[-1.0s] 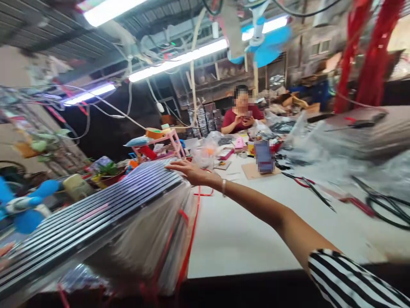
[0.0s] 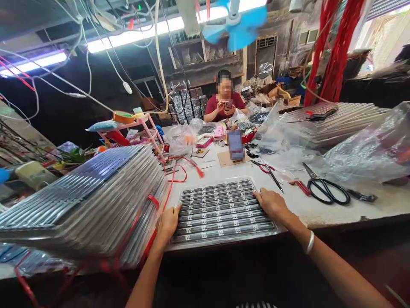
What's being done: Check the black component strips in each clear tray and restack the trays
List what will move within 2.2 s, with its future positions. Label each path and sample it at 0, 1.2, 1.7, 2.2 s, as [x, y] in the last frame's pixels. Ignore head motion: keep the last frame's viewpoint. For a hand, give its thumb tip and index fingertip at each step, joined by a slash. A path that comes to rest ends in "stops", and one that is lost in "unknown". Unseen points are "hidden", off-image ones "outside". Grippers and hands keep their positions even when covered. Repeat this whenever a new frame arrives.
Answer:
black component strips: [221, 210] [217, 202] stops
clear ribbed plastic tray: [221, 208] [226, 195] [252, 182] [286, 165]
clear ribbed plastic tray lid: [221, 214] [218, 204] stops
left hand: [180, 202]/[179, 212] [178, 220]/[177, 209] [172, 215]/[172, 209] [175, 216]/[173, 210]
right hand: [255, 190]/[260, 197] [251, 185]/[255, 178] unknown

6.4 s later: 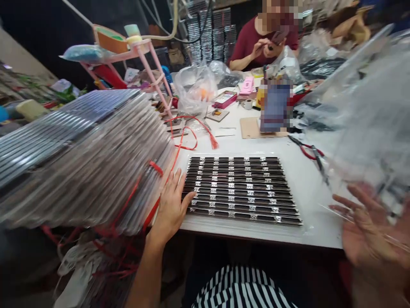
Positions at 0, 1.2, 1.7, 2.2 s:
clear ribbed plastic tray: [375, 145] outside outside hidden
clear ribbed plastic tray lid: [242, 192] [238, 188] [237, 192] [233, 194]
left hand: [193, 193]/[186, 174] [212, 202]/[207, 179] [226, 205]/[223, 179] [169, 187]/[169, 181]
right hand: [344, 209]/[405, 191] [358, 212]/[406, 192] [361, 214]/[403, 194] unknown

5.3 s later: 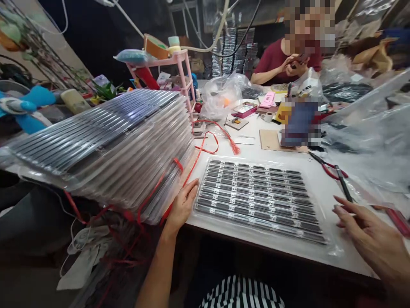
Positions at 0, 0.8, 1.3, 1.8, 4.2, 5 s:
black component strips: [256, 197] [264, 232] [271, 230] [258, 196] [256, 192] [256, 192]
clear ribbed plastic tray: [259, 197] [264, 230] [273, 231] [257, 202] [256, 198] [256, 198]
clear ribbed plastic tray lid: [256, 202] [263, 236] [269, 237] [258, 195] [122, 130] [119, 140]
left hand: [197, 188]/[199, 180] [187, 221]/[203, 208] unknown
right hand: [335, 207]/[331, 198] [351, 246]/[327, 220] [360, 247]/[342, 226] [311, 189]/[315, 205] [246, 184]/[241, 181] [233, 185]/[234, 186]

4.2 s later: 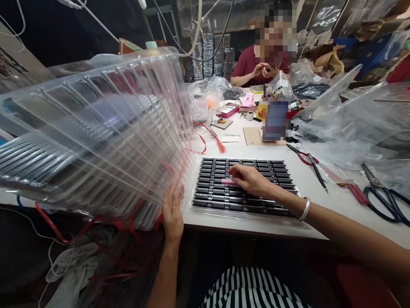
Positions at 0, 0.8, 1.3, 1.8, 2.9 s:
clear ribbed plastic tray lid: [106, 137] [103, 147] [120, 152] [107, 146] [141, 147]
small pink label: [227, 181] hidden hidden hidden [281, 152]
right hand: [235, 178]/[230, 176] [223, 181]/[224, 182] [222, 183]/[224, 181] [226, 180]/[225, 182] [282, 144]/[284, 144]

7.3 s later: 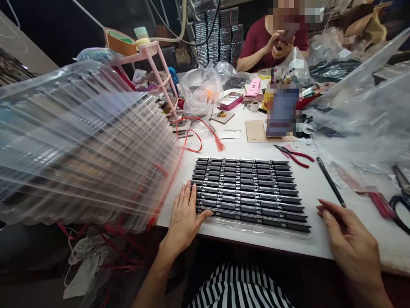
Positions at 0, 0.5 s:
left hand: [210, 211]/[195, 184] [224, 215]/[210, 183]

